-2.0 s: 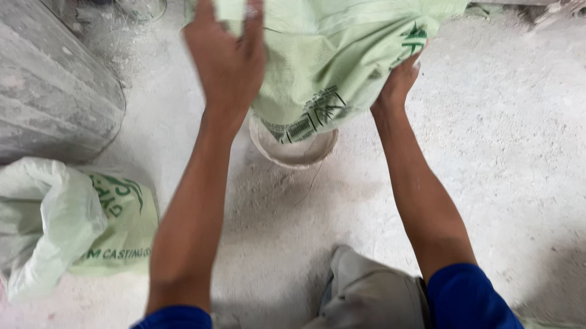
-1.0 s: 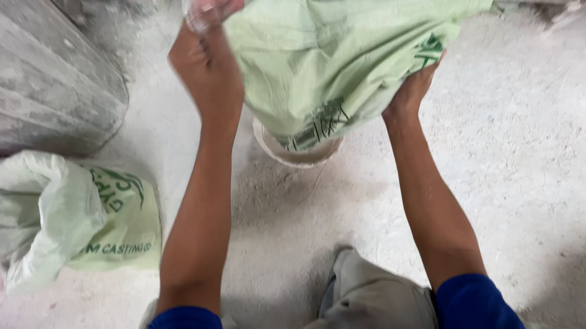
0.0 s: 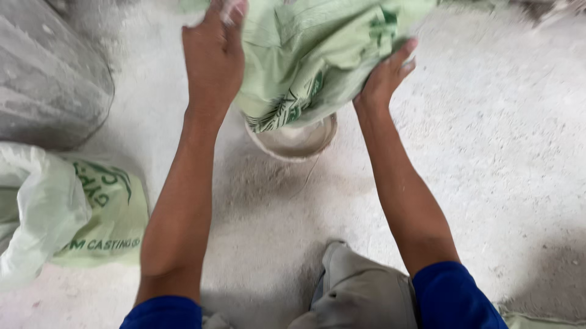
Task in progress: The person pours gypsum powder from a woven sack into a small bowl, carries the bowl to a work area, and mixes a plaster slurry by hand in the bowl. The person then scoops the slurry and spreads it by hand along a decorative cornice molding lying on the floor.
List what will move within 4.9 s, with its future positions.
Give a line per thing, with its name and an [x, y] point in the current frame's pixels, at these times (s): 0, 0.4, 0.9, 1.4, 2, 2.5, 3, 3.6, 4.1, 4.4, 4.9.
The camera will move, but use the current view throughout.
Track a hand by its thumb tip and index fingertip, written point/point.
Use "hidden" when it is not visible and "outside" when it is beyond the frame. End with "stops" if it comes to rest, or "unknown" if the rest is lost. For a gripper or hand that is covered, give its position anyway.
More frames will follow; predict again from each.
crumpled light green woven sack: [316, 55] [295, 59] [289, 68] [296, 71] [443, 33] [480, 166] hidden hidden hidden hidden hidden
open green gypsum sack with rolled rim: [62, 210] [62, 210] [62, 210] [62, 210] [62, 210] [62, 210] [62, 210] [62, 210] [62, 210] outside outside
left hand: [232, 16]/[232, 9] [187, 21]/[203, 29] [195, 18]/[210, 22] [178, 16]/outside [352, 85]/[334, 54] [433, 132]/[427, 122] outside [251, 51]/[246, 49] [52, 74]/[46, 66] outside outside
right hand: [414, 49]/[408, 59] [412, 40]/[409, 31] [385, 43]/[389, 33] [383, 48]/[378, 52] [396, 89]/[407, 84] [440, 162]/[441, 144] [493, 143]/[504, 129] [347, 100]/[345, 88] [152, 122]/[154, 111] outside/[58, 154] [130, 113]/[144, 89]

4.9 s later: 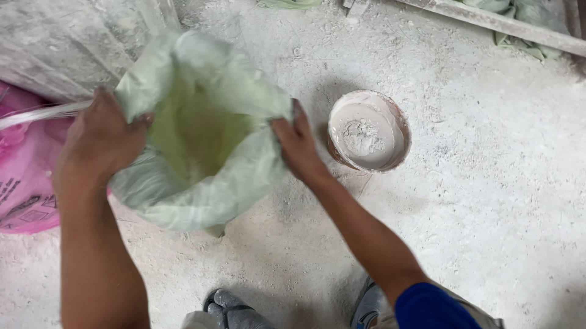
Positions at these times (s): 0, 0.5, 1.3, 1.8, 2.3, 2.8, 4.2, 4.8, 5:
open green gypsum sack with rolled rim: [201, 133] [272, 147] [260, 172] [254, 157] [276, 153] [273, 165] [285, 169] [307, 159] [307, 159]
left hand: [144, 123]/[106, 108] [245, 118]/[220, 87] [203, 133]/[182, 132] [197, 143]/[204, 142] [246, 143]/[230, 115] [261, 140]/[251, 135] [305, 162]/[299, 163] [307, 138]/[305, 127] [283, 128]/[271, 98]
right hand: [274, 121]/[278, 101] [320, 122]/[343, 111] [308, 118]/[310, 115] [289, 102]/[284, 107] [264, 170]/[262, 170] [271, 135]/[277, 139] [395, 111]/[376, 114] [406, 112]/[398, 114] [398, 128]/[396, 138]

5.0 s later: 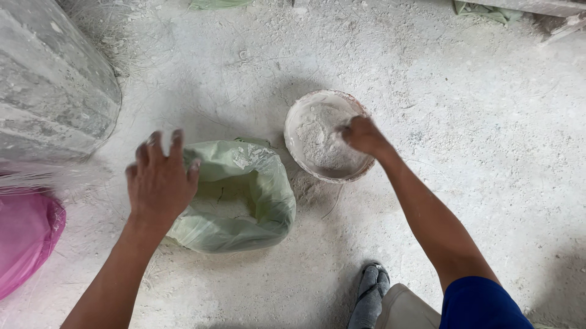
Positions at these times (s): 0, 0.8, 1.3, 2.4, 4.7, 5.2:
open green gypsum sack with rolled rim: [229, 196] [170, 180] [188, 162] stops
left hand: [198, 162]/[177, 131] [102, 182]/[63, 162] outside unknown
right hand: [344, 131]/[345, 141] [204, 114]/[203, 98] [98, 196]/[94, 185] unknown

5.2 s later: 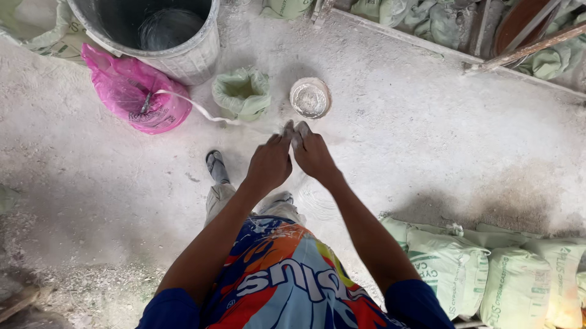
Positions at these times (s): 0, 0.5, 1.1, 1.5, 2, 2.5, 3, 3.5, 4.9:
bundle of white fiberglass strands: [266, 130] [343, 65] [328, 177] [299, 149] [198, 48] [244, 99] [228, 95] [225, 85] [233, 94]
metal scissors: [146, 103] [146, 103] [146, 103] [146, 103] [146, 103] [161, 86] [192, 140] [226, 97] hidden
left hand: [284, 154]/[285, 122] [216, 107]/[212, 105] [209, 207]/[221, 203] [217, 141]/[234, 148] [186, 49]/[185, 34] [156, 76]/[155, 73] [191, 103]/[197, 111] [210, 66]/[224, 94] [181, 79]/[174, 71]
right hand: [290, 133]/[292, 129] [427, 74]/[424, 78] [405, 140]/[402, 141] [338, 116]/[343, 115] [232, 61]/[231, 71] [278, 113]/[276, 119] [255, 109]/[252, 111] [241, 99]/[238, 105] [267, 83]/[261, 93]

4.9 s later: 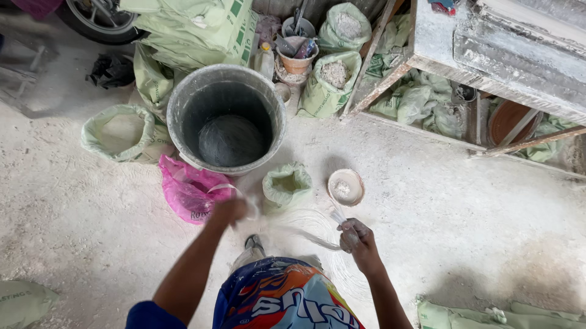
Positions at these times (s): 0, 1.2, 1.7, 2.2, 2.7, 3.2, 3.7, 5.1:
bundle of white fiberglass strands: [320, 238] [277, 224] [282, 214] [385, 212] [317, 228] [338, 241] [508, 306] outside
left hand: [252, 205]/[243, 196] [207, 194]/[199, 194] [289, 240]/[293, 224] [241, 191]/[244, 187] [342, 222]/[344, 206] [338, 227]/[334, 206] [373, 280]/[371, 271] outside
right hand: [348, 225]/[341, 232] [289, 231]/[286, 233] [287, 189]/[283, 189] outside/[570, 257] [301, 246]/[303, 227] [353, 237]/[343, 237] outside outside

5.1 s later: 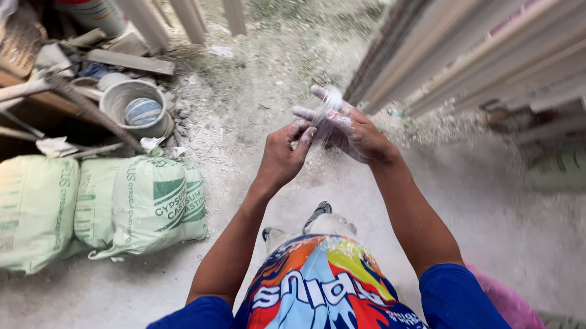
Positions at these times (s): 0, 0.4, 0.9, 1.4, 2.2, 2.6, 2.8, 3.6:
bundle of white fiberglass strands: [328, 111] [405, 118] [453, 145] [422, 152] [338, 121] [438, 140] [462, 154] [258, 193]
left hand: [314, 132]/[313, 126] [388, 141]/[388, 136] [436, 151]/[438, 145] [402, 153]/[403, 150] outside/[151, 6] outside outside/[158, 5] [217, 260]/[214, 254]
right hand: [330, 114]/[313, 90] [397, 127]/[390, 103] [433, 156]/[438, 132] [408, 157]/[411, 140] outside [584, 192]/[576, 190] [571, 191]/[565, 188] [282, 150]/[279, 149]

